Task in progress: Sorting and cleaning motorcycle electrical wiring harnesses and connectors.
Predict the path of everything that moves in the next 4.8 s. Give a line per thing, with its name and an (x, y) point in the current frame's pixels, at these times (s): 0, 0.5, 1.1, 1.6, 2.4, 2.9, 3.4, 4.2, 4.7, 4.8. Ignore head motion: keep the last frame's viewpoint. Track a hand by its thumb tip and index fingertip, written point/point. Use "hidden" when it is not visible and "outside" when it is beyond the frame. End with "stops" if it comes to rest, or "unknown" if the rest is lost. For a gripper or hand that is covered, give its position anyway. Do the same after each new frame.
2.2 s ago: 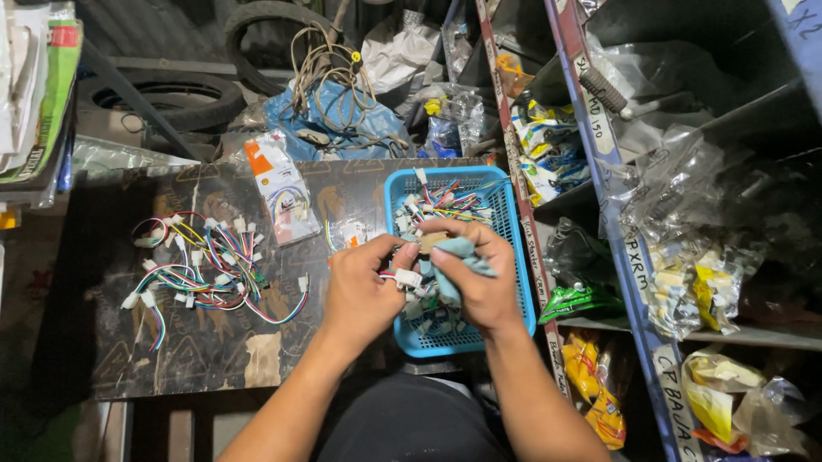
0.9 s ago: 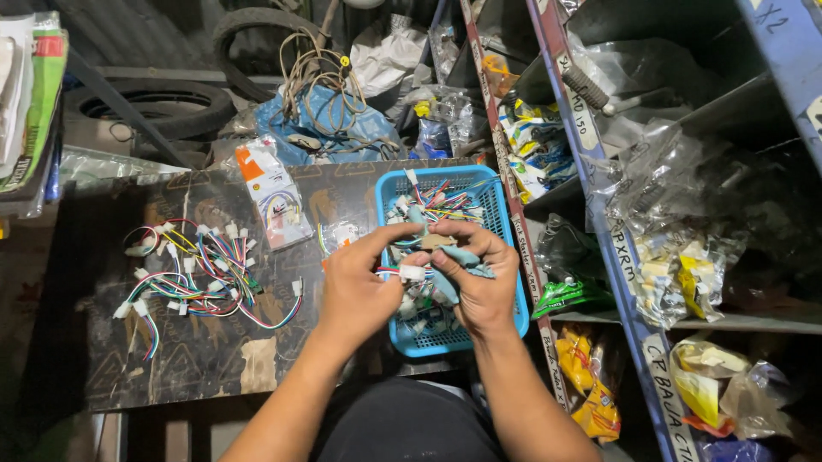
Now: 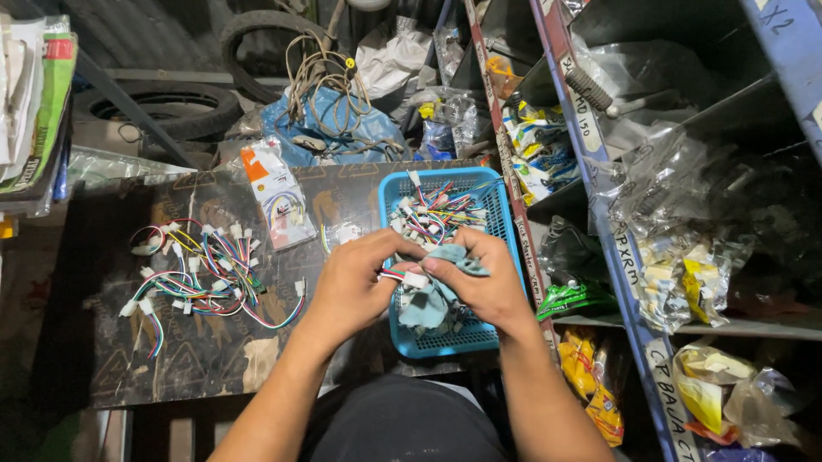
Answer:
light blue cleaning cloth: (439, 280) (445, 282) (470, 259) (471, 264) (465, 249) (471, 252) (463, 257) (521, 234) (457, 262) (452, 260)
multicolored wire harness with white connectors: (408, 276) (399, 274) (401, 255) (392, 245) (428, 246) (442, 264) (431, 255) (433, 239) (415, 239) (415, 239)
left hand: (415, 266)/(423, 260) (409, 268)/(415, 264) (390, 256)/(414, 245) (393, 256)/(408, 233) (411, 257)/(434, 235) (432, 272)/(444, 250) (443, 262)/(443, 260) (443, 244)/(454, 238) (441, 232)/(447, 216) (438, 230)/(445, 209)
right hand: (426, 265)/(453, 273) (430, 264)/(468, 273) (460, 237)/(480, 250) (449, 243)/(443, 233) (466, 240)/(457, 207) (458, 230)/(445, 231) (447, 242)/(443, 245) (523, 209)/(512, 215) (430, 257)/(438, 230) (427, 263)/(432, 235)

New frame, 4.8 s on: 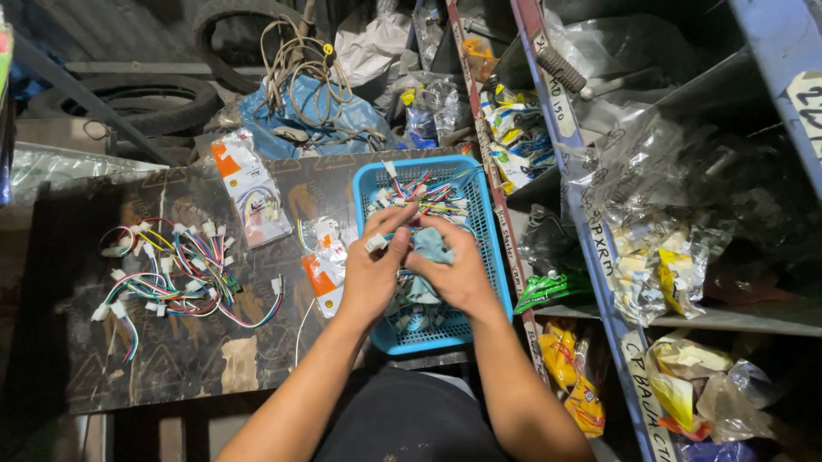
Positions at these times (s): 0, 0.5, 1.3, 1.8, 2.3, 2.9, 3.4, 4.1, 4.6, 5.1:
light blue cleaning cloth: (429, 259) (475, 237) (430, 252) (465, 236) (446, 259) (441, 260) (466, 245) (440, 250) (395, 252) (438, 228)
multicolored wire harness with white connectors: (389, 239) (423, 238) (405, 244) (422, 229) (435, 236) (421, 232) (433, 247) (414, 245) (384, 223) (370, 232)
left hand: (410, 229)/(418, 207) (428, 250)/(424, 232) (411, 256)/(397, 203) (416, 251)/(400, 216) (422, 261)/(414, 230) (410, 258)/(390, 228) (423, 272)/(400, 253) (405, 265)/(385, 246) (378, 256)/(363, 234) (361, 257)/(346, 241)
right hand: (404, 264)/(408, 234) (452, 237)/(449, 226) (417, 221)/(417, 236) (476, 208)/(464, 211) (431, 243)/(432, 261) (431, 237)/(439, 244) (465, 215)/(462, 221) (434, 219)/(444, 234) (374, 229)/(387, 243) (451, 191)/(446, 193)

